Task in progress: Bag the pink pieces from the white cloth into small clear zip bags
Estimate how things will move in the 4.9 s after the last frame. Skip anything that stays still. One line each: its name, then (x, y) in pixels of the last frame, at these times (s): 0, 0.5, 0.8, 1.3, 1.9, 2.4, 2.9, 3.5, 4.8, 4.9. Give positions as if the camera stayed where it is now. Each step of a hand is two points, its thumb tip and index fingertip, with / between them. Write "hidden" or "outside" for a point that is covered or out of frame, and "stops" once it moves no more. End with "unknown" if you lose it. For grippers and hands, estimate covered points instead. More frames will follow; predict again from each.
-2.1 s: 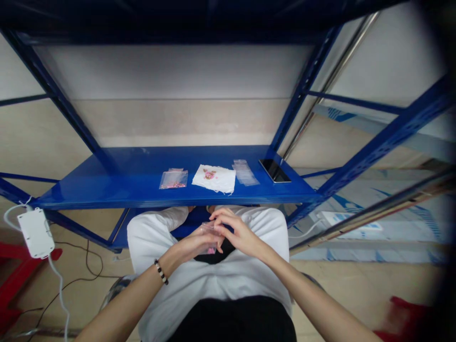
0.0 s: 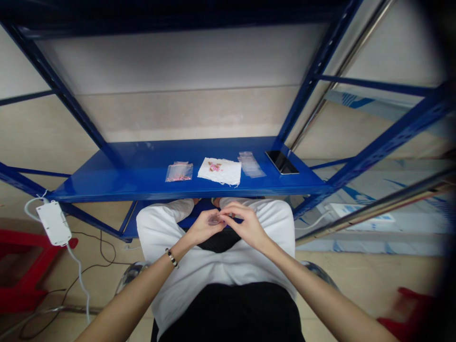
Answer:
small clear zip bag: (214, 221) (217, 224) (224, 218) (219, 217) (215, 217) (218, 214) (217, 216) (221, 225) (220, 211) (205, 198)
left hand: (229, 225)/(223, 224) (229, 227)/(227, 223) (229, 225)/(233, 220) (219, 209)/(221, 212) (211, 203)/(214, 211) (211, 203)/(214, 208) (213, 207)/(216, 213) (221, 212)/(222, 217) (219, 207)/(223, 210) (199, 190)/(201, 191)
right hand: (224, 216)/(220, 216) (220, 220)/(218, 224) (226, 211)/(226, 215) (226, 211)/(224, 201) (225, 209)/(227, 215) (230, 205)/(232, 212) (223, 211)/(223, 217) (222, 216)/(223, 222) (228, 204)/(230, 212) (246, 193)/(244, 187)

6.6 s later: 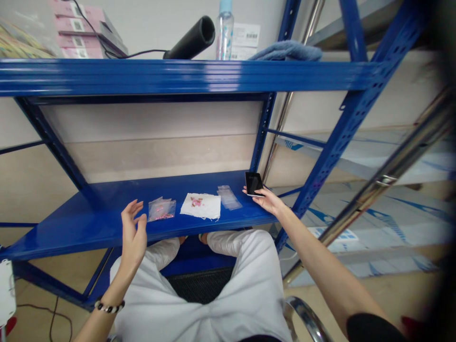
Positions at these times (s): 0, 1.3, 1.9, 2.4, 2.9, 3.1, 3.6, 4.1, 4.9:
black smartphone: (254, 184) (253, 195) stops
small clear zip bag: hidden hidden hidden hidden hidden hidden (224, 194) (228, 190) (200, 276)
left hand: (145, 213)/(137, 200) (188, 250)/(187, 236) (186, 249)/(185, 236) (186, 250)/(186, 236) (188, 252)/(190, 240) (196, 266)/(204, 272) (194, 294)/(195, 301) (196, 292)/(199, 300) (208, 262)/(212, 264)
right hand: (254, 192)/(251, 183) (255, 199)/(257, 191) (255, 199)/(256, 193) (257, 196)/(258, 194) (258, 191)/(258, 186) (242, 196)/(238, 190) (226, 191)/(219, 183) (229, 182)/(226, 178) (205, 253)/(195, 243)

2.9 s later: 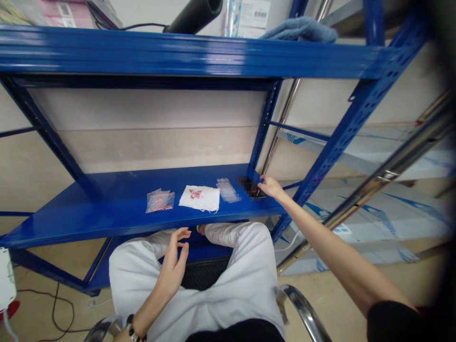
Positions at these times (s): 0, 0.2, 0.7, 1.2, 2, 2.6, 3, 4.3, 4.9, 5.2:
small clear zip bag: hidden hidden (224, 186) (227, 182) (198, 265) (224, 193) (215, 193) (191, 270) (193, 263) (193, 262)
left hand: (187, 241)/(189, 230) (194, 255)/(202, 261) (192, 281)/(193, 288) (193, 279)/(197, 286) (207, 252)/(210, 254) (204, 250)/(208, 248) (202, 251)/(207, 248) (202, 266)/(209, 242) (196, 268)/(201, 260) (198, 270)/(199, 263)
right hand: (258, 184)/(257, 179) (241, 189)/(238, 183) (225, 183)/(218, 175) (229, 174)/(226, 170) (203, 243)/(194, 234) (228, 187)/(221, 182) (215, 188)/(209, 185) (197, 259)/(190, 264) (193, 257)/(185, 260) (196, 267)/(185, 266)

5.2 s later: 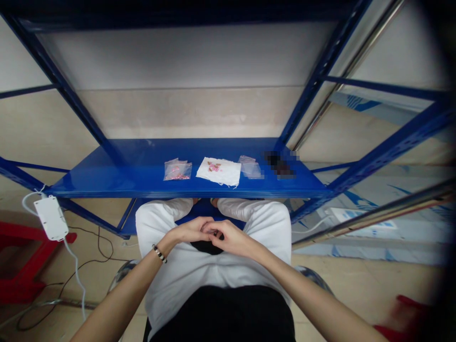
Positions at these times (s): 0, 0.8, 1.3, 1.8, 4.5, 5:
small clear zip bag: (209, 232) (199, 214) (195, 210) (192, 214) (204, 217) (202, 217)
small pink piece: hidden hidden hidden hidden (217, 166) (230, 169)
left hand: (214, 240)/(215, 233) (213, 213)/(207, 215) (211, 209)/(200, 213) (203, 206)/(199, 214) (214, 216)/(214, 217) (213, 216)/(213, 216)
right hand: (212, 236)/(202, 234) (235, 199)/(228, 200) (223, 167)/(222, 167) (224, 166)/(222, 166) (220, 166)/(221, 167) (231, 168)/(232, 168)

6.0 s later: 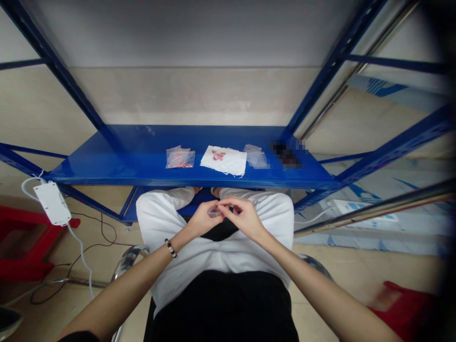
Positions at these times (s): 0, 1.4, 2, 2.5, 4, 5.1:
small clear zip bag: (214, 213) (206, 205) (204, 205) (207, 207) (211, 213) (198, 199)
small pink piece: hidden hidden (223, 155) (224, 181) (219, 200) hidden
left hand: (228, 215)/(229, 210) (195, 183)/(218, 193) (194, 180)/(214, 192) (201, 184)/(218, 195) (209, 190)/(222, 204) (185, 177)/(203, 183)
right hand: (221, 206)/(217, 205) (228, 150)/(225, 151) (224, 154)/(225, 155) (225, 179)/(225, 180) (220, 200)/(216, 203) (224, 154)/(223, 156)

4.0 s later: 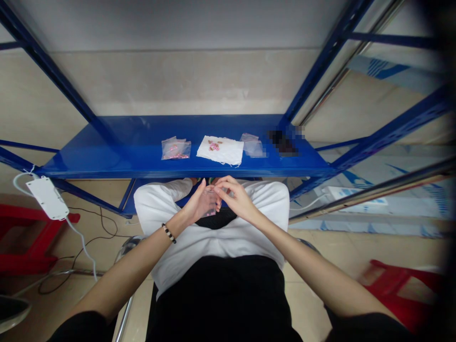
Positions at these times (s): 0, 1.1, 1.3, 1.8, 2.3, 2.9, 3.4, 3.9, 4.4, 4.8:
small clear zip bag: (208, 202) (195, 189) (196, 191) (194, 190) (199, 193) (211, 205) (212, 209) (212, 211) (211, 206) (208, 200)
small pink piece: hidden hidden hidden (215, 147) (230, 157) (221, 185) (217, 198) (217, 196) hidden hidden
left hand: (205, 179)/(219, 193) (181, 167)/(200, 173) (181, 167)/(200, 173) (181, 168)/(201, 174) (188, 170)/(206, 178) (208, 181)/(223, 194) (214, 184)/(228, 205) (213, 183)/(227, 204) (207, 181)/(225, 197) (199, 176)/(219, 188)
right hand: (216, 189)/(213, 192) (221, 143)/(220, 145) (220, 146)/(219, 148) (221, 145)/(221, 148) (229, 156)/(230, 156) (222, 186)/(221, 187) (218, 199)/(218, 199) (219, 196)/(217, 200) (220, 191)/(217, 191) (239, 150)/(234, 147)

